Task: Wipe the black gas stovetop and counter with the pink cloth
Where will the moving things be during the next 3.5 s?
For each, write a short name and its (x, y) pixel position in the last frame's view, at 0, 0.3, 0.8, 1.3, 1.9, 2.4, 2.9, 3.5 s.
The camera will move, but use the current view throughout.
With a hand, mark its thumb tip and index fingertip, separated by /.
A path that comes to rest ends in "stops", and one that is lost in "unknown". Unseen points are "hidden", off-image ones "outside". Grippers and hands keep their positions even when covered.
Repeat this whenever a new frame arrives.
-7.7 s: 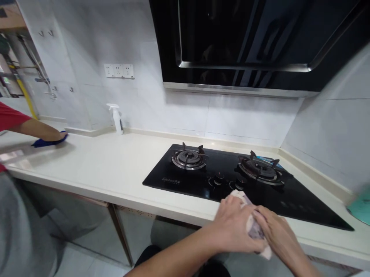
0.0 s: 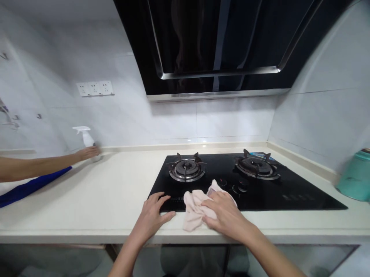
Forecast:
pink cloth: (203, 206) (252, 208) (258, 168) (233, 177) (250, 179) (284, 198) (324, 210) (191, 215)
right hand: (204, 219)/(200, 206) (259, 215)/(259, 208) (255, 165)/(251, 158) (227, 181)/(230, 178) (239, 178)/(243, 176) (271, 194)/(268, 189) (310, 198)/(315, 196) (170, 227)/(174, 218)

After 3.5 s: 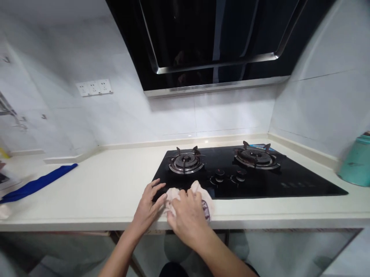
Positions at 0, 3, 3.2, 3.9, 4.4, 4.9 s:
pink cloth: (188, 203) hidden (225, 227) (108, 226) (190, 222) (237, 226)

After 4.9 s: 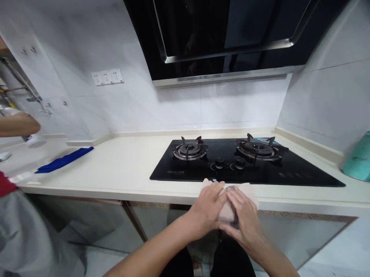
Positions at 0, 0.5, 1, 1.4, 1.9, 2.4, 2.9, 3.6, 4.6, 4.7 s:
pink cloth: (229, 203) (194, 194) (254, 200) (316, 204) (267, 197) (221, 190) (187, 204) (146, 230) outside outside
left hand: (231, 225)/(230, 193) (171, 176)/(170, 170) (173, 177)/(170, 173) (174, 178)/(171, 172) (174, 178)/(171, 173) (174, 178)/(172, 174) (172, 178)/(172, 176) (141, 228)/(145, 202) (77, 230)/(73, 249) (69, 237)/(63, 257)
right hand: (221, 219)/(226, 195) (183, 199)/(180, 194) (253, 212)/(247, 197) (324, 213)/(315, 194) unknown

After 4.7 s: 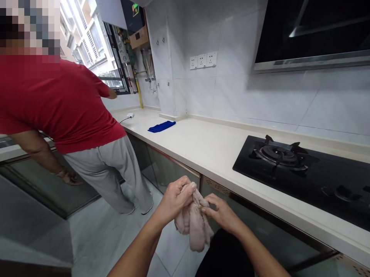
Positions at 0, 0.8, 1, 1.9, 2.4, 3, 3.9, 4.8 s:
pink cloth: (194, 218) (183, 223) (182, 220) (180, 214) (178, 260) (186, 231) (175, 207) (176, 207)
left hand: (194, 184)/(188, 194) (196, 181)/(189, 191) (187, 178)/(181, 188) (154, 185)/(144, 191) (163, 251)/(167, 251) (152, 221)/(145, 211) (142, 204)/(147, 200) (138, 186)/(141, 182)
right hand: (202, 210)/(200, 209) (190, 211)/(189, 203) (186, 213)/(188, 212) (220, 187)/(217, 188) (193, 215)/(192, 224) (206, 200)/(203, 196) (212, 185)/(208, 185) (214, 198)/(209, 186)

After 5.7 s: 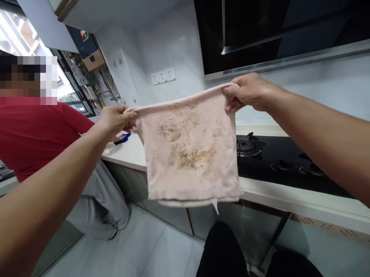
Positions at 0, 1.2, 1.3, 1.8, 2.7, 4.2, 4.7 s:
pink cloth: (190, 148) (202, 168) (202, 168) (204, 168) (222, 163) (211, 138) (214, 132)
left hand: (137, 112)/(133, 116) (164, 158)/(163, 156) (163, 162)/(162, 163) (178, 162)/(174, 163) (215, 153)/(213, 150) (220, 135)/(218, 133) (224, 132)/(223, 131)
right hand: (219, 89)/(225, 97) (247, 164)/(246, 167) (254, 169)/(253, 174) (256, 170)/(254, 174) (258, 170)/(254, 174) (216, 177)/(217, 177) unknown

